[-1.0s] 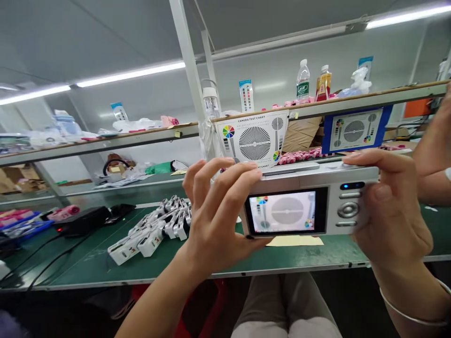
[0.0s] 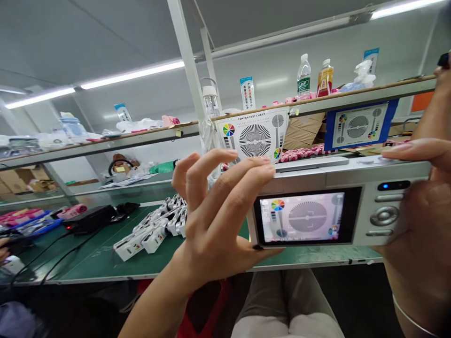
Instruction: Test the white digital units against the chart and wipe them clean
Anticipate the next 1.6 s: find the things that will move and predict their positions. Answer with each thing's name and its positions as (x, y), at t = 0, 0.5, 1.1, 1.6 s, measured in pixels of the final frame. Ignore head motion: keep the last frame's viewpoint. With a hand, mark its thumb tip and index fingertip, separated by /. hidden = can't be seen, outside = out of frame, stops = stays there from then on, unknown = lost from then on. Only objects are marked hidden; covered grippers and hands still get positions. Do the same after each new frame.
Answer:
left hand: (305, 239)/(291, 171) (308, 242)/(292, 170) (303, 229)/(288, 171) (298, 222)/(288, 170)
right hand: (340, 198)/(318, 167) (421, 177)/(362, 148) (442, 175)/(383, 143) (424, 181)/(375, 145)

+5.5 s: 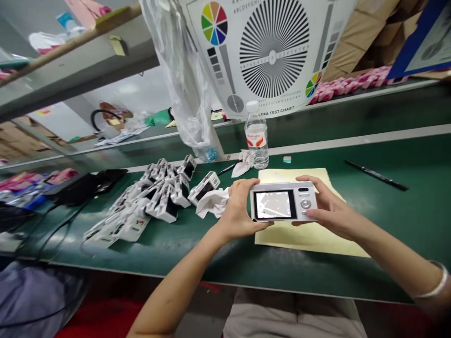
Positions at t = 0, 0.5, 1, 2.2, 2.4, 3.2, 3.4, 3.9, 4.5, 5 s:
white Mickey digital camera: (283, 202) (286, 213) stops
left hand: (271, 222)/(260, 184) (273, 225)/(266, 192) (276, 230)/(265, 193) stops
right hand: (301, 210)/(296, 180) (298, 222)/(299, 196) (305, 214)/(299, 195) (303, 207)/(297, 193) (304, 210)/(298, 195) (303, 211)/(299, 197) (303, 212)/(299, 197) (306, 218)/(298, 191) (303, 213)/(299, 194) (301, 215)/(297, 194)

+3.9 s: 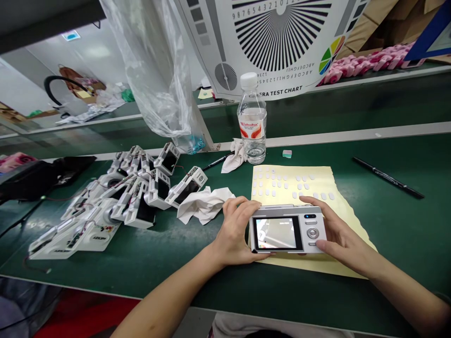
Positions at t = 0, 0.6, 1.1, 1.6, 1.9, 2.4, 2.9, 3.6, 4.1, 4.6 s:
right hand: (311, 238)/(301, 199) (308, 231)/(302, 203) (306, 233)/(300, 202) (306, 230)/(300, 203) (308, 225)/(300, 204) (306, 229)/(303, 208) (308, 225)/(300, 204) (308, 230)/(300, 203) stops

